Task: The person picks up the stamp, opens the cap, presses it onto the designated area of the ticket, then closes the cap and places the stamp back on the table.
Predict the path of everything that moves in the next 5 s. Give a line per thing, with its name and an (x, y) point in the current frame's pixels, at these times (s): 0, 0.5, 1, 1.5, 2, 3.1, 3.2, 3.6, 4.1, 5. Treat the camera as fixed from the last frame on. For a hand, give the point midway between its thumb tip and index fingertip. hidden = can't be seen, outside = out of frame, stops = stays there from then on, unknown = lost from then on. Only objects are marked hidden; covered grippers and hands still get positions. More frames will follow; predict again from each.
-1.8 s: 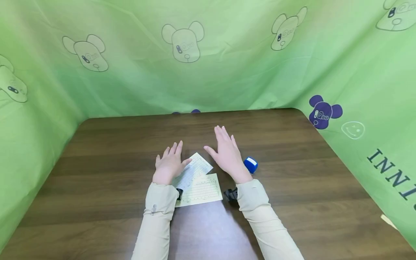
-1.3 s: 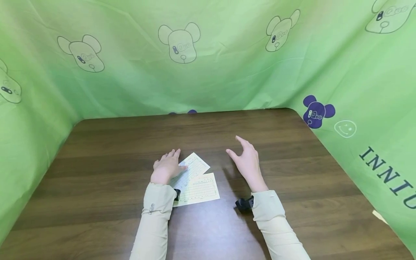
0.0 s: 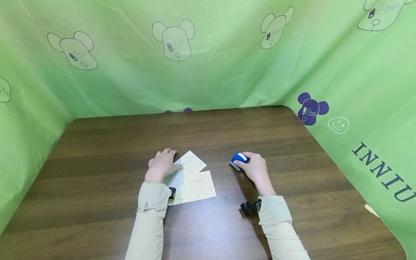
blue stamp: (239, 160) (230, 157) (222, 158) (215, 159) (207, 163) (202, 166) stops
clear gray stamp cap: (235, 166) (225, 162) (216, 162) (207, 163) (199, 167) (193, 169) stops
left hand: (190, 158) (205, 153) (208, 160) (209, 162) (209, 170) (207, 173) (207, 173) (208, 173) (208, 173) (207, 170)
right hand: (250, 158) (241, 155) (233, 157) (224, 159) (216, 163) stops

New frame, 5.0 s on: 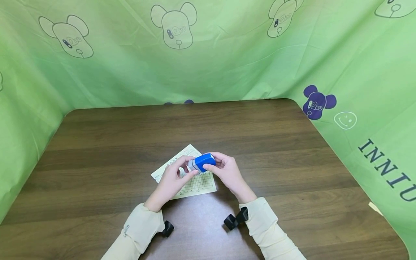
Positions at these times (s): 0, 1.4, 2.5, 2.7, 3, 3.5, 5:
clear gray stamp cap: (192, 165) (155, 159) (143, 165) stops
paper ticket with green print: (177, 160) (177, 160) (177, 160) (177, 160) (177, 160) (179, 166) (185, 170)
left hand: (208, 166) (168, 160) (153, 166) (153, 165) (161, 161) (178, 171) (182, 180)

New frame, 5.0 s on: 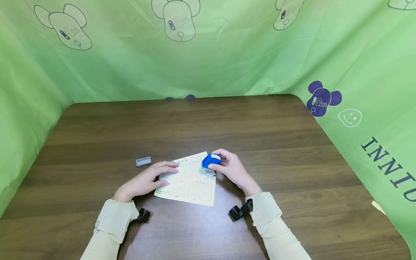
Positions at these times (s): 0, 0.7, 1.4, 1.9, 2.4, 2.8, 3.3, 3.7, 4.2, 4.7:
blue stamp: (211, 161) (209, 166) (208, 170) (208, 170) (208, 170) (208, 170) (208, 171) (208, 171) (212, 165) (218, 158)
right hand: (220, 161) (217, 167) (215, 170) (215, 170) (215, 171) (215, 171) (215, 172) (215, 172) (221, 165) (228, 157)

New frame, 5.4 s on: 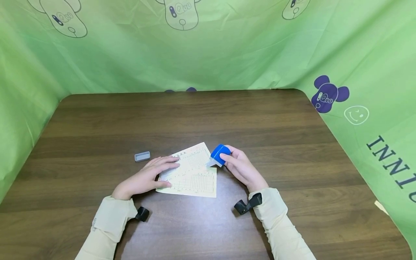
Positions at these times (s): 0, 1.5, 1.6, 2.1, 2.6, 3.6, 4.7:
paper ticket with green print: (186, 161) (184, 159) (184, 159) (184, 158) (182, 154) (179, 151) (179, 150)
paper ticket with green print: (187, 181) (188, 184) (188, 184) (188, 183) (189, 185) (190, 193) (190, 200)
left hand: (186, 176) (187, 176) (187, 175) (190, 181) (190, 183) (186, 185) (186, 188)

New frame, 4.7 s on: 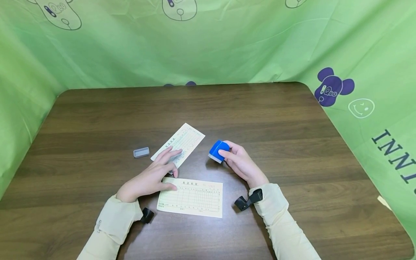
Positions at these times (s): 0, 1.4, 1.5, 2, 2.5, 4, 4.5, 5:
blue stamp: (219, 151) (223, 146) (225, 145) (221, 148) (220, 148) (209, 163) stops
paper ticket with green print: (190, 196) (190, 170) (190, 168) (186, 161) (186, 161) (184, 166) stops
left hand: (186, 185) (185, 168) (183, 165) (180, 159) (180, 162) (179, 168) stops
right hand: (228, 149) (233, 145) (234, 142) (230, 146) (228, 147) (215, 165) stops

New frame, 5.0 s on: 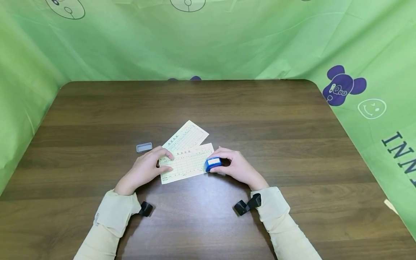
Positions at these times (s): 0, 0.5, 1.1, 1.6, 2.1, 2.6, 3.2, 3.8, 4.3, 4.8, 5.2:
blue stamp: (213, 164) (213, 164) (213, 165) (213, 166) (214, 165) (221, 155) (227, 144) stops
left hand: (183, 165) (182, 165) (182, 165) (182, 165) (183, 165) (183, 165) (183, 165) (184, 164) (170, 152) (156, 148) (154, 149)
right hand: (219, 166) (220, 165) (219, 167) (219, 167) (220, 166) (228, 154) (239, 140) stops

